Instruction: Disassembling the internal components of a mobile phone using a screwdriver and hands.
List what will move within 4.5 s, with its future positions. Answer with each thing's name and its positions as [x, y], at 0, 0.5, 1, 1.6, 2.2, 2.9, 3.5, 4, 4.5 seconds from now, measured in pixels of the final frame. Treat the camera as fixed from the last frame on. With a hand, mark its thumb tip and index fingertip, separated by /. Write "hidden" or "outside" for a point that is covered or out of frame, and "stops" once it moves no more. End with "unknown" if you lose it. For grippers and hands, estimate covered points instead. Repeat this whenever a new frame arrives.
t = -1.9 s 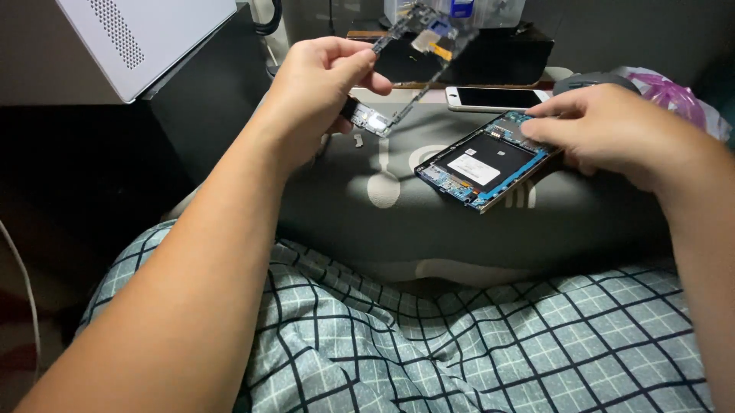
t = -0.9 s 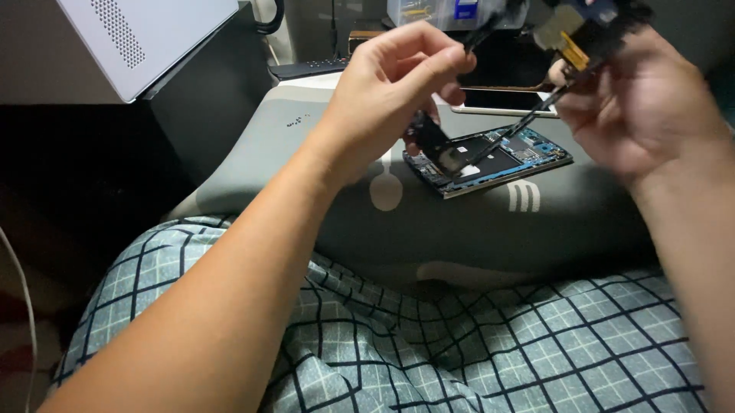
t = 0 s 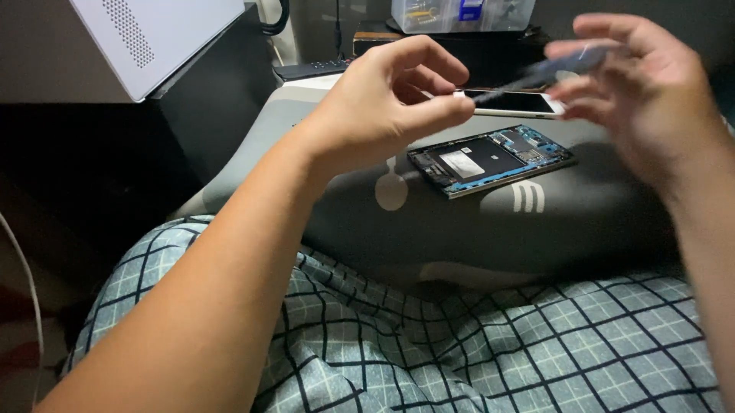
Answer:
black plastic phone midframe: [523, 80] [487, 147] [488, 149] [486, 153] stops
left hand: [470, 111]/[464, 86] [453, 159]/[448, 130] [457, 170]/[447, 142] [465, 170]/[452, 140] [463, 179]/[453, 142] [460, 175]/[451, 146] [463, 176]/[452, 146] [463, 184]/[452, 148] [462, 181]/[424, 132]
right hand: [587, 62]/[583, 26] [570, 131]/[553, 119] [545, 141]/[533, 130] [546, 144]/[524, 137] [547, 146]/[519, 122] [564, 134]/[542, 127] [560, 142]/[543, 126] [533, 143]/[500, 133] [490, 171]/[477, 114]

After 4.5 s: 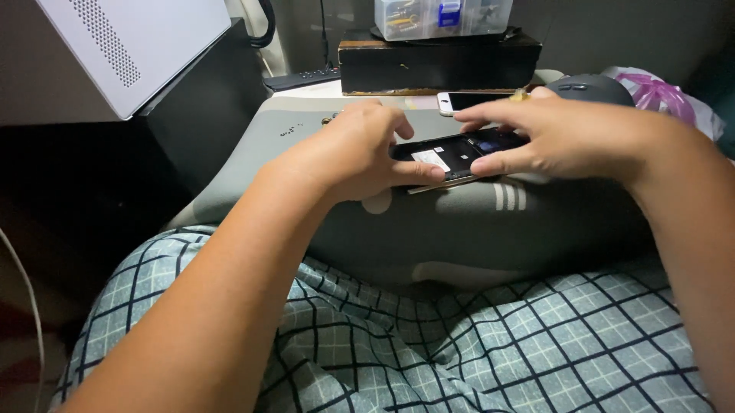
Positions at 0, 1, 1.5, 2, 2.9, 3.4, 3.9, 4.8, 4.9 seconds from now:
opened smartphone body: [469, 161] [471, 152] [445, 121] [442, 83] [472, 106] [490, 134] [491, 109] [477, 154] [476, 154]
black plastic phone midframe: [466, 155] [472, 147] [452, 120] [448, 81] [475, 105] [495, 136] [497, 110] [474, 150] [472, 149]
gold precision screwdriver: [327, 120] [327, 120] [327, 120] [327, 120] [327, 120] [327, 120] [327, 120] [315, 74] [285, 62]
left hand: [444, 181]/[407, 135] [434, 104]/[415, 127] [390, 55]/[378, 83] [366, 59]/[383, 88] [420, 63]/[413, 103] [460, 84]/[456, 120] [480, 117]/[479, 139] [314, 80]/[302, 123] [282, 50]/[284, 70]
right hand: [471, 170]/[458, 115] [477, 193]/[492, 133] [517, 94]/[504, 119] [507, 91]/[500, 113] [458, 144]/[470, 84] [498, 66]/[474, 91] [524, 54]/[479, 82] [453, 175]/[459, 125] [450, 178]/[453, 128]

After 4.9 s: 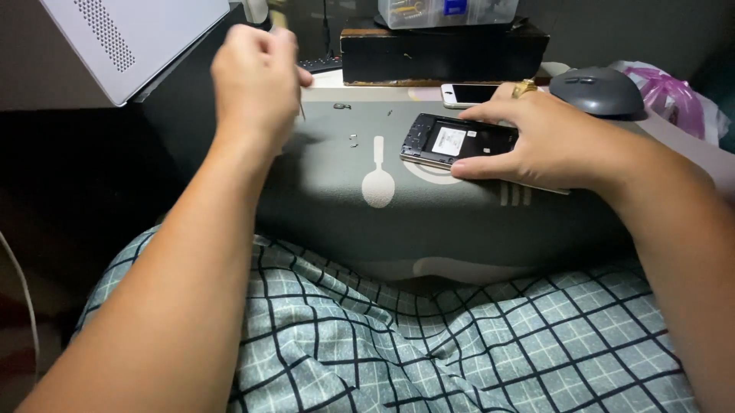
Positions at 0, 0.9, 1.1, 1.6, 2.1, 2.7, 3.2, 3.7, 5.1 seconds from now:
opened smartphone body: [482, 147] [467, 143] [463, 140] [462, 143] [457, 139] [451, 148] [451, 149] [458, 141] [461, 150]
black plastic phone midframe: [478, 142] [459, 140] [456, 139] [456, 141] [446, 139] [439, 145] [440, 146] [450, 139] [452, 149]
gold precision screwdriver: [285, 48] [246, 68] [245, 70] [242, 70] [237, 56] [383, 78] [384, 78] [363, 60] [402, 76]
left hand: [281, 35]/[283, 57] [248, 67]/[239, 60] [243, 71]/[238, 63] [242, 68]/[235, 64] [246, 55]/[234, 53] [391, 68]/[383, 60] [395, 69]/[385, 60] [377, 60]/[353, 30] [404, 67]/[411, 13]
right hand: [454, 171]/[458, 119] [427, 151]/[411, 129] [422, 157]/[413, 135] [425, 141]/[415, 136] [430, 136]/[423, 120] [429, 134]/[432, 125] [431, 134]/[435, 131] [416, 157]/[426, 128] [416, 169]/[411, 146]

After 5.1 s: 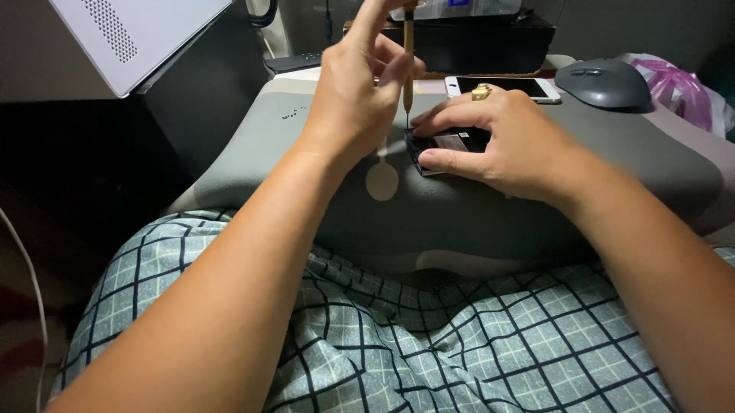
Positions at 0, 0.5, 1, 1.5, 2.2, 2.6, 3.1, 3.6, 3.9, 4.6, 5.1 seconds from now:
gold precision screwdriver: [409, 67] [406, 67] [404, 65] [376, 67] [379, 67] [385, 69] [405, 64] [397, 65] [395, 64] [398, 72] [398, 70]
left hand: [409, 59]/[417, 3] [404, 56]/[413, 5] [395, 61]/[412, 4] [377, 45]/[359, 16] [382, 66]/[369, 6] [386, 68]/[380, 9] [412, 69]/outside [396, 69]/outside [398, 79]/outside [402, 69]/[386, 20] [401, 69]/[386, 16]
right hand: [421, 162]/[415, 139] [423, 162]/[416, 135] [423, 163]/[416, 137] [421, 161]/[413, 130] [421, 158]/[409, 133] [421, 159]/[416, 130] [436, 160]/[427, 136] stops

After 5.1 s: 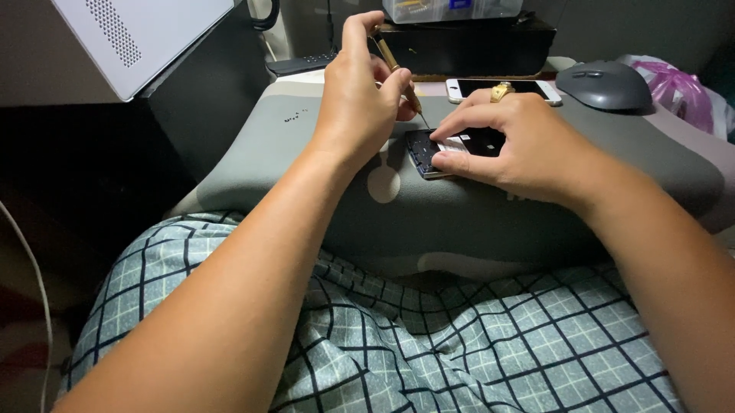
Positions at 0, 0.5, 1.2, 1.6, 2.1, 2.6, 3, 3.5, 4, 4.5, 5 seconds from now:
gold precision screwdriver: [399, 75] [435, 64] [433, 65] [432, 65] [431, 65] [328, 65] [257, 65] [273, 52] [399, 76] stops
left hand: [402, 73]/[387, 21] [448, 62]/[454, 0] [443, 55]/[449, 0] [450, 57]/[444, 3] [440, 64]/[441, 1] [376, 46]/[366, 34] [252, 62]/[234, 16] [279, 51]/[246, 13] [401, 63]/[369, 36] [400, 66]/[371, 35] [413, 64]/[381, 28]
right hand: [437, 163]/[433, 143] [446, 135]/[445, 119] [442, 132]/[437, 128] [443, 133]/[441, 126] [441, 130]/[443, 127] [432, 133]/[429, 130] [426, 173]/[417, 136] [431, 145]/[431, 123] [442, 130]/[445, 127] [446, 126]/[449, 128] [446, 130]/[451, 129]

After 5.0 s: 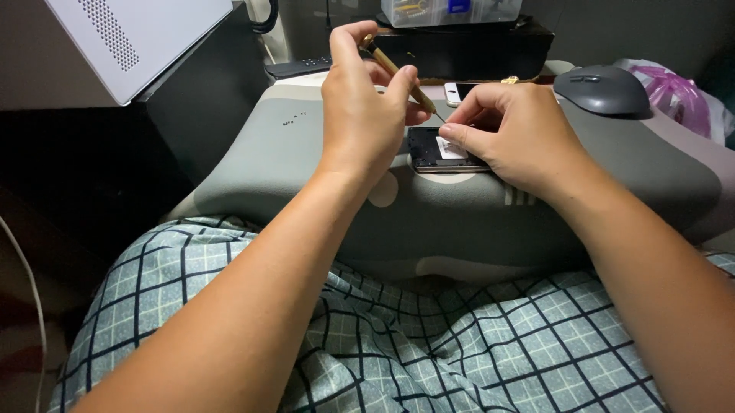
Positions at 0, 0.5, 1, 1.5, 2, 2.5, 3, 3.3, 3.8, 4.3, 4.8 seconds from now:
gold precision screwdriver: [401, 79] [400, 80] [398, 75] [389, 71] [395, 69] [397, 68] [416, 70] [412, 70] [414, 61] [397, 62] [247, 65]
left hand: [410, 70]/[378, 33] [404, 68]/[372, 34] [409, 66]/[374, 28] [397, 60]/[383, 13] [401, 65]/[396, 8] [405, 68]/[402, 6] [407, 66]/[428, 9] [406, 57]/[419, 14] [424, 69]/[425, 6] [405, 68]/[397, 3] [244, 72]/[220, 21]
right hand: [443, 134]/[449, 134] [444, 134]/[449, 134] [438, 141]/[442, 118] [427, 150]/[425, 134] [426, 150]/[424, 134] [427, 149]/[424, 133] [428, 149]/[424, 134] [428, 149]/[426, 133] [427, 147]/[423, 133] [429, 147]/[421, 130] [429, 143]/[410, 133]

